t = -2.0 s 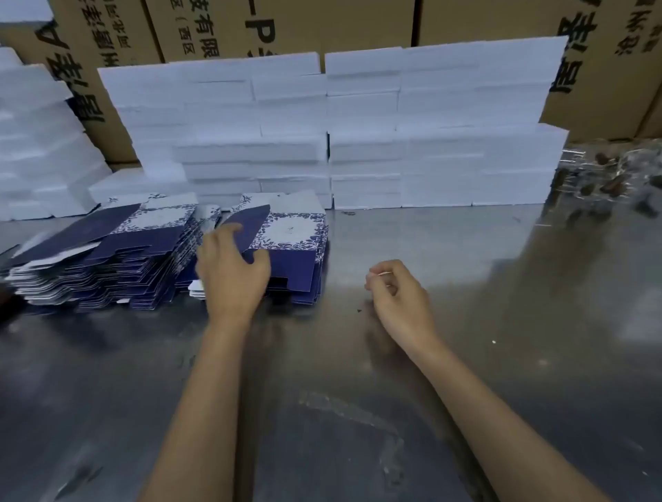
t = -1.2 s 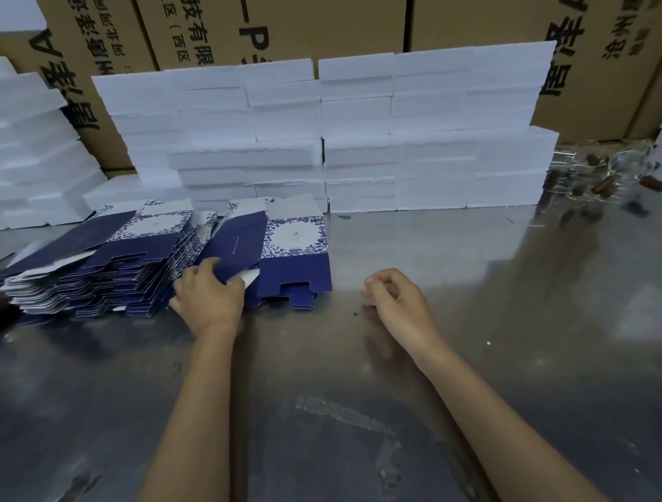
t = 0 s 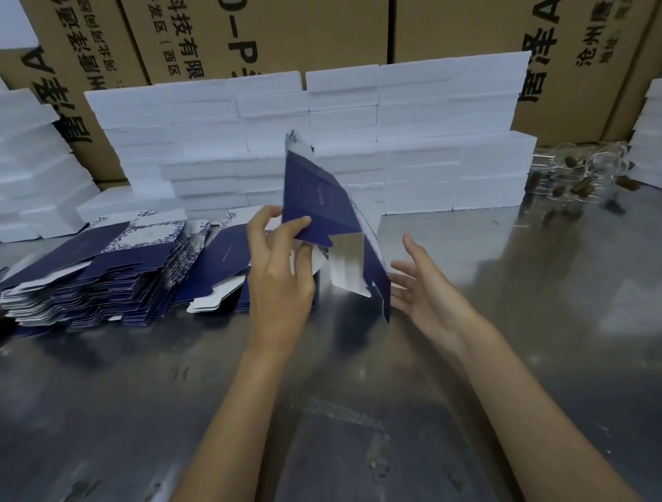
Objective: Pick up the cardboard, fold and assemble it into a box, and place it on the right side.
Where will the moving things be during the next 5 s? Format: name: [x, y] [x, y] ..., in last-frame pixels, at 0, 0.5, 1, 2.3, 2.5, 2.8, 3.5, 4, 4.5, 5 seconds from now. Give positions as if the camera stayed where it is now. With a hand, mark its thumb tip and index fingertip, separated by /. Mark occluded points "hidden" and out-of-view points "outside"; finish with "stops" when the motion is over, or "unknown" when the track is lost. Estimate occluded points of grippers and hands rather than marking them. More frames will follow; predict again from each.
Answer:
navy floral cardboard box: [329, 219] [385, 237] [402, 252] [365, 291] [369, 291] [366, 291] [397, 274] [369, 263] stops
left hand: [297, 243]/[301, 218] [328, 287]/[368, 240] [368, 297]/[393, 273] [309, 249]/[309, 252] [309, 249]/[311, 250] [292, 241]/[294, 261] [359, 278]/[329, 245] [366, 267]/[359, 232] [378, 266]/[373, 243] [362, 259]/[364, 236]
right hand: [401, 240]/[383, 265] [440, 232]/[384, 265] [442, 275]/[428, 275] [413, 271]/[402, 264] [406, 280]/[403, 264] [405, 283]/[400, 269] [439, 263]/[434, 261] [409, 278]/[396, 244] [385, 275]/[406, 257] [393, 303]/[414, 300]

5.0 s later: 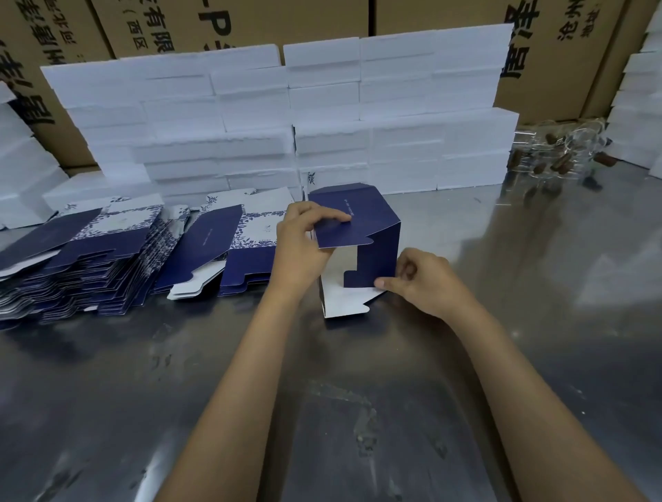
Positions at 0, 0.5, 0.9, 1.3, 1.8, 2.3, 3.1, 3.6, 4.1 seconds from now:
navy floral cardboard box: [353, 242] [355, 242] [354, 248] [352, 249] [355, 248] [356, 249] [359, 249] [349, 225] [376, 233]
left hand: [343, 239]/[344, 216] [334, 241]/[341, 217] [335, 243]/[340, 218] [336, 247]/[340, 217] [346, 287]/[350, 224] [354, 240]/[352, 224] [339, 241]/[339, 223] [303, 232]/[304, 212] [374, 285]/[363, 304]
right hand: [374, 283]/[395, 279] [380, 270]/[403, 283] [383, 249]/[408, 264] [383, 239]/[406, 255] [362, 249]/[368, 222] [360, 238]/[364, 227] [378, 238]/[377, 226] [431, 220]/[432, 203] [395, 239]/[407, 205]

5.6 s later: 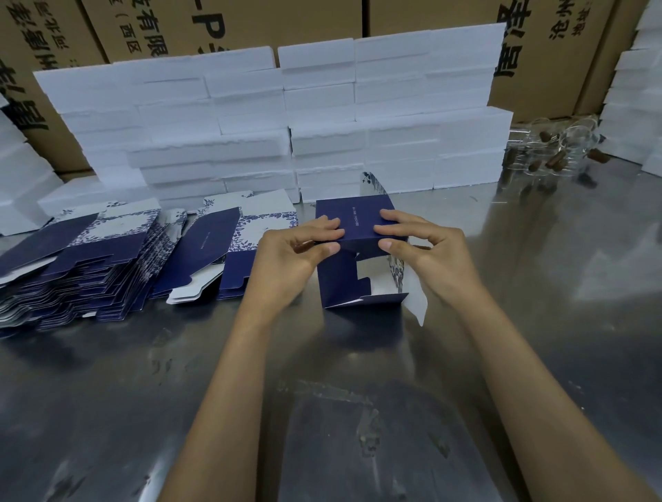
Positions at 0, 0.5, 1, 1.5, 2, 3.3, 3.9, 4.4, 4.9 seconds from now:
navy floral cardboard box: [360, 252] [362, 248] [364, 243] [361, 240] [364, 242] [369, 263] [364, 271] [361, 276] [364, 281]
left hand: [333, 248]/[341, 227] [378, 283]/[364, 260] [353, 267]/[342, 209] [350, 276]/[334, 215] [329, 221]/[309, 208] [332, 228]/[317, 251] [321, 219]/[322, 244] [322, 228]/[330, 216] [323, 233]/[335, 221]
right hand: [382, 244]/[379, 226] [427, 240]/[404, 214] [373, 260]/[387, 234] [382, 249]/[386, 237] [392, 223]/[386, 237] [378, 240]/[391, 203] [378, 251]/[380, 202] [388, 206]/[365, 208] [393, 240]/[394, 240]

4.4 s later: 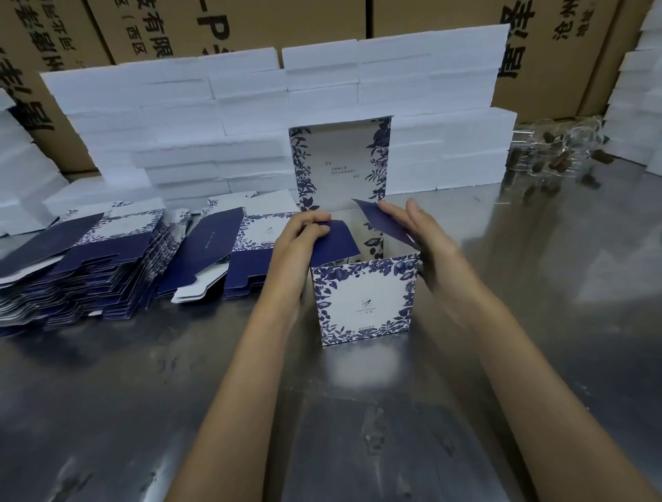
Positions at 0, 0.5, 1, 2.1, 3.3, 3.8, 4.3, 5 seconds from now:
navy floral cardboard box: [363, 277] [366, 283] [364, 287] [378, 287] [377, 291] [376, 292] [374, 282] [379, 274]
left hand: [324, 229]/[332, 217] [326, 234]/[338, 222] [329, 237]/[341, 228] [348, 213]/[359, 217] [368, 240]/[357, 242] [366, 276]/[369, 261] [355, 275]/[360, 249] [344, 271]/[340, 238]
right hand: [391, 208]/[368, 210] [396, 241]/[397, 242] [384, 226]/[395, 229] [362, 216]/[363, 229] [376, 219]/[383, 232] [393, 270]/[393, 261] [392, 273]/[391, 246] [415, 267]/[403, 242]

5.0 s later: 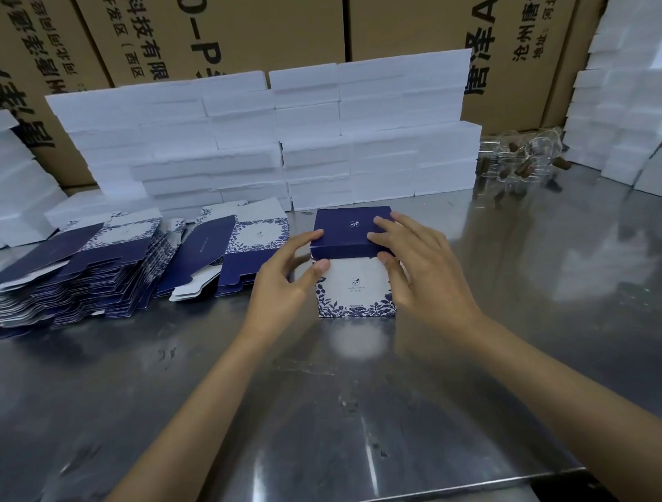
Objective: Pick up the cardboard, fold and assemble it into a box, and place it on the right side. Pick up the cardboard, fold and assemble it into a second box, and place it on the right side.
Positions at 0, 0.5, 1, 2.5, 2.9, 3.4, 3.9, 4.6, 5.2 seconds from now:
navy floral cardboard box: [355, 261] [437, 219] [476, 185] [466, 174] stops
navy floral cardboard box: [231, 243] [231, 243] [231, 243] [231, 243] [236, 241] [250, 232] [283, 223] [362, 221] [389, 227]
left hand: [326, 261]/[322, 232] [411, 238]/[407, 198] [459, 203]/[455, 165] [371, 235]/[377, 213] [251, 267]/[229, 247] [272, 256]/[264, 219] [344, 266]/[365, 228] [394, 290]/[409, 280] [334, 273]/[332, 244]
right hand: [387, 255]/[375, 234] [412, 254]/[417, 212] [450, 206]/[465, 169] [375, 256]/[380, 223] [266, 276]/[285, 247] [305, 268]/[313, 242] [369, 226]/[352, 244] [381, 235]/[373, 237] [409, 247]/[419, 231]

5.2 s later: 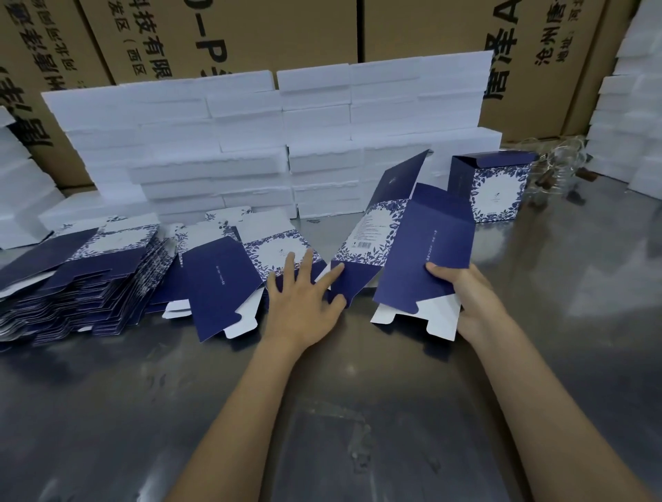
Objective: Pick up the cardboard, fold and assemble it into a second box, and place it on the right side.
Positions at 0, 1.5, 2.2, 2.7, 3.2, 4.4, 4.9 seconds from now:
navy floral cardboard box: [401, 243] [358, 299] [367, 249] [370, 266] [365, 265] [360, 267] [356, 267]
flat navy floral cardboard blank: [250, 265] [218, 260] stops
left hand: [340, 292]/[338, 260] [291, 242]/[281, 256] [305, 250]/[309, 251] [355, 289]/[355, 231] [361, 264]/[348, 241] [347, 268]/[338, 237] [352, 316]/[344, 239]
right hand: [424, 266]/[434, 247] [398, 270]/[387, 272] [428, 249]/[413, 248] [433, 264]/[407, 228] [372, 289]/[384, 246] [389, 260]/[415, 277] [373, 262]/[377, 233]

